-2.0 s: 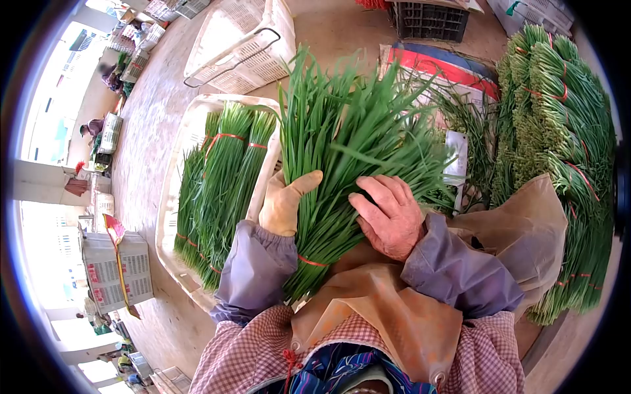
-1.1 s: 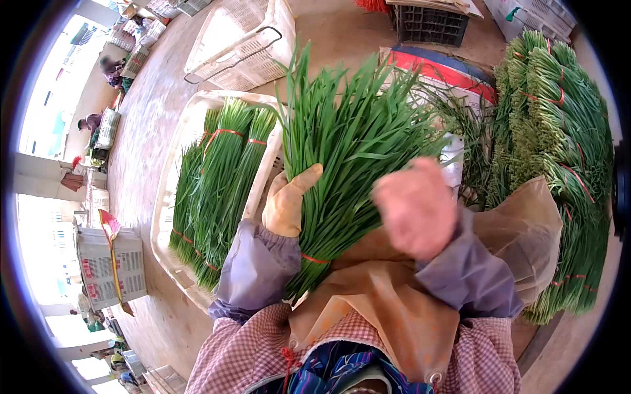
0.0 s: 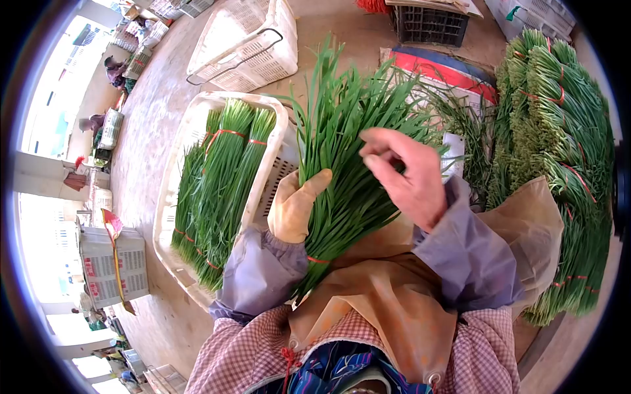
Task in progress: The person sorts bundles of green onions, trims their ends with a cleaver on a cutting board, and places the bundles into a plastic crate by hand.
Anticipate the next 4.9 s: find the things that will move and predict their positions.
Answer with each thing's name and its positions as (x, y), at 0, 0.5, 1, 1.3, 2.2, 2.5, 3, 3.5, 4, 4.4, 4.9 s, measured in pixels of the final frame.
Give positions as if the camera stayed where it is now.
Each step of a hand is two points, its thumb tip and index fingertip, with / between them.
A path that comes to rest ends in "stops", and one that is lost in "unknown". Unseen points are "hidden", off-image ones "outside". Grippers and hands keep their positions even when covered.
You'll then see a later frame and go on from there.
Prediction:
green onion bundle with red tie: (347, 182) (342, 189) (342, 179) (350, 179) (349, 177) (352, 189) (352, 192) (376, 174) (383, 177) (379, 178) (338, 187)
left hand: (325, 170)/(333, 163) (326, 171)/(336, 165) (323, 170)/(332, 165) (325, 170)/(334, 164) (334, 173)/(341, 167) (338, 180)/(339, 174) (345, 181)/(343, 168) (353, 188)/(348, 171) (364, 193)/(355, 167) (362, 190)/(348, 163) (316, 172)/(308, 153)
right hand: (370, 160)/(368, 139) (344, 168)/(348, 154) (356, 172)/(361, 168) (419, 133)/(420, 134) (362, 153)/(363, 150) (347, 159)/(349, 162) (345, 161)/(350, 154) (476, 114)/(476, 115) (389, 103)/(402, 106) (489, 127)/(485, 131) (359, 233)/(375, 211)

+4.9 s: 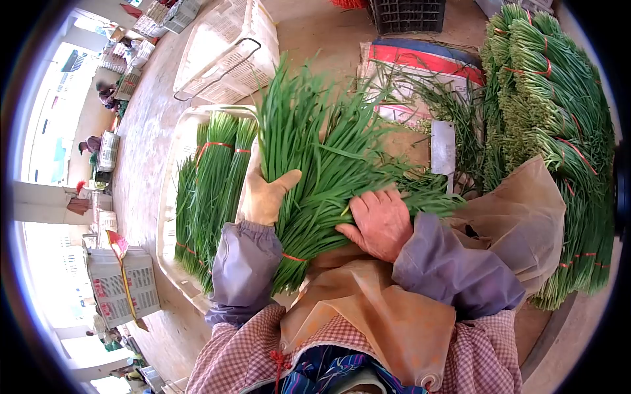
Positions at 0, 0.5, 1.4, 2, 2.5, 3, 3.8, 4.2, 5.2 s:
green onion bundle with red tie: (317, 187) (308, 203) (299, 182) (354, 199) (357, 208) (344, 220) (317, 211) (326, 212) (377, 113)
left hand: (294, 174)/(286, 157) (293, 188)/(286, 170) (282, 189)/(275, 170) (306, 246)/(298, 170) (322, 236)/(332, 196) (320, 231)/(330, 198) (333, 268)/(344, 244) (324, 253)/(304, 208) (394, 118)/(375, 79)
right hand: (343, 231)/(356, 207) (357, 211)/(358, 196) (357, 210)/(349, 168) (379, 197)/(374, 177) (439, 151)/(442, 118) (370, 217)/(375, 201) (349, 245)/(330, 199) (354, 233)/(354, 179) (391, 141)/(386, 149)

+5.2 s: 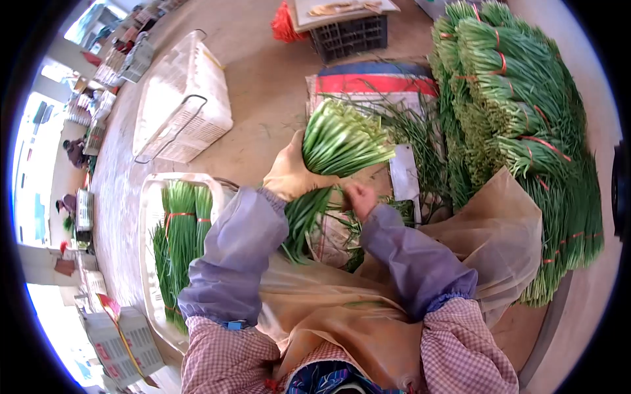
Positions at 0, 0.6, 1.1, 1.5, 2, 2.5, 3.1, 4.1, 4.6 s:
green onion bundle with red tie: (320, 172) (324, 184) (324, 182) (321, 189) (315, 190) (317, 189) (315, 189) (327, 190) (346, 191)
steel cleaver: (403, 174) (401, 173) (378, 172) (383, 158) (366, 160) (367, 167) (353, 158) (395, 170) (400, 177)
left hand: (337, 176)/(313, 134) (343, 192)/(334, 157) (337, 185)/(320, 155) (342, 197)/(331, 160) (356, 192)/(339, 157) (353, 187)/(339, 161) (352, 187)/(342, 168) (339, 199)/(325, 173) (357, 198)/(331, 148)
right hand: (345, 185)/(342, 193) (409, 203)/(414, 195) (384, 189)/(386, 183) (391, 182)/(392, 180) (383, 187)/(387, 186) (385, 189)/(390, 189) (369, 180)/(374, 183) (402, 192)/(410, 186) (346, 221)/(348, 171)

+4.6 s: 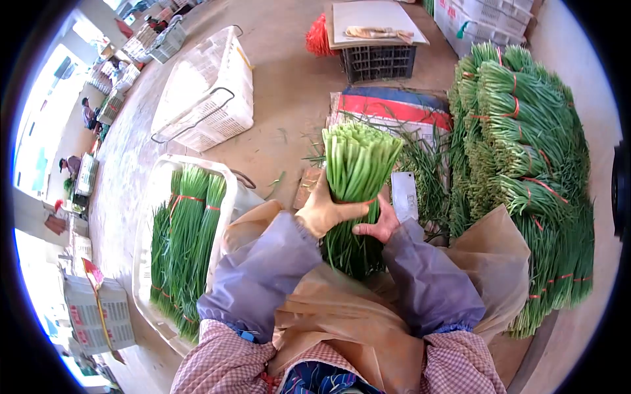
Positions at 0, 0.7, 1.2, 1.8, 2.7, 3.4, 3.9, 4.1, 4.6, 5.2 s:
green onion bundle with red tie: (357, 202) (319, 221) (318, 215) (264, 207) (281, 207) (271, 206) (275, 206) (268, 212) (273, 213) (250, 214)
left hand: (367, 209)/(350, 161) (324, 249)/(310, 191) (323, 238)/(308, 188) (207, 194)/(231, 169) (222, 186)/(246, 162) (225, 189)/(244, 164) (246, 202)/(260, 170) (246, 206)/(257, 171) (269, 217)/(273, 168) (217, 226)/(240, 181)
right hand: (352, 230)/(361, 185) (370, 248)/(377, 231) (368, 241)/(362, 235) (401, 239)/(398, 232) (362, 240)/(356, 248) (359, 237)/(355, 235) (315, 231)/(324, 235) (315, 243)/(319, 253) (329, 245)/(330, 250) (270, 262)/(294, 184)

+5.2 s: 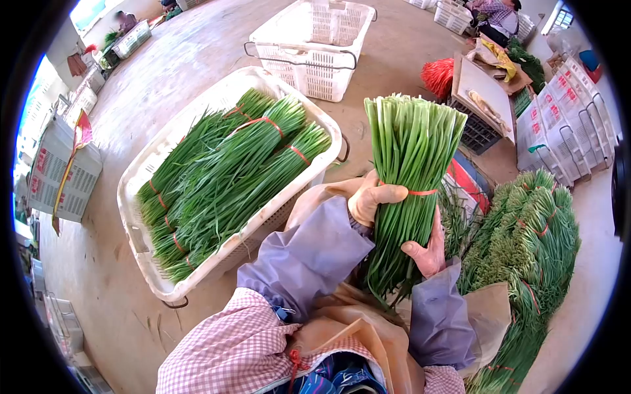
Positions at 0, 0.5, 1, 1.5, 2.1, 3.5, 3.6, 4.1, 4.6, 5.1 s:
green onion bundle with red tie: (409, 197) (392, 195) (144, 98) (254, 152) (262, 164) (265, 167) (264, 168) (267, 166) (274, 171) (270, 167)
left hand: (404, 193)/(426, 168) (375, 193)/(404, 159) (109, 72)/(150, 36) (253, 116)/(247, 99) (263, 119)/(266, 118) (272, 107)/(255, 105) (272, 106)/(257, 106) (277, 114)/(260, 117) (278, 118)/(256, 113) (283, 126)/(274, 101)
right hand: (404, 248)/(430, 192) (379, 279)/(383, 247) (402, 235)/(403, 218) (360, 185)/(360, 178) (356, 236)/(355, 228) (283, 164)/(275, 162) (283, 164)/(274, 162) (288, 165)/(284, 164) (265, 158)/(269, 129) (362, 183)/(364, 177)

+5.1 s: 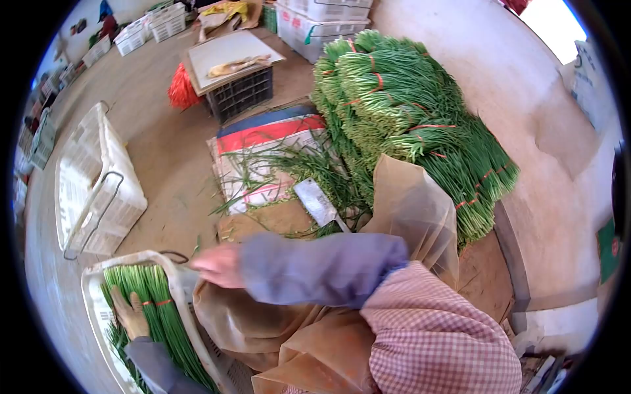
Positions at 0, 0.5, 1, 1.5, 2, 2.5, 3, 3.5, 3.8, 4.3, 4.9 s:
green onion bundle with red tie: (396, 67) (396, 67) (396, 64) (381, 64) (306, 135) (206, 302) (219, 303) (242, 299) (242, 289) (245, 297) (251, 288)
left hand: (136, 293)/(114, 286) (143, 287)/(118, 280) (315, 222)/(303, 201) (313, 224)/(301, 209) (247, 203)/(273, 199) (257, 384)/(240, 342) (222, 304)/(200, 285) (238, 306)/(223, 290) (234, 308)/(222, 292) (231, 306)/(223, 289) (242, 307)/(226, 289)
right hand: (204, 276)/(199, 269) (426, 149)/(419, 134) (387, 74)/(382, 58) (374, 68)/(362, 50) (317, 186)/(310, 173) (264, 337)/(241, 351) (251, 281)/(224, 276) (276, 261)/(258, 245) (315, 188)/(311, 173) (273, 288)/(249, 274) (308, 206)/(299, 194)

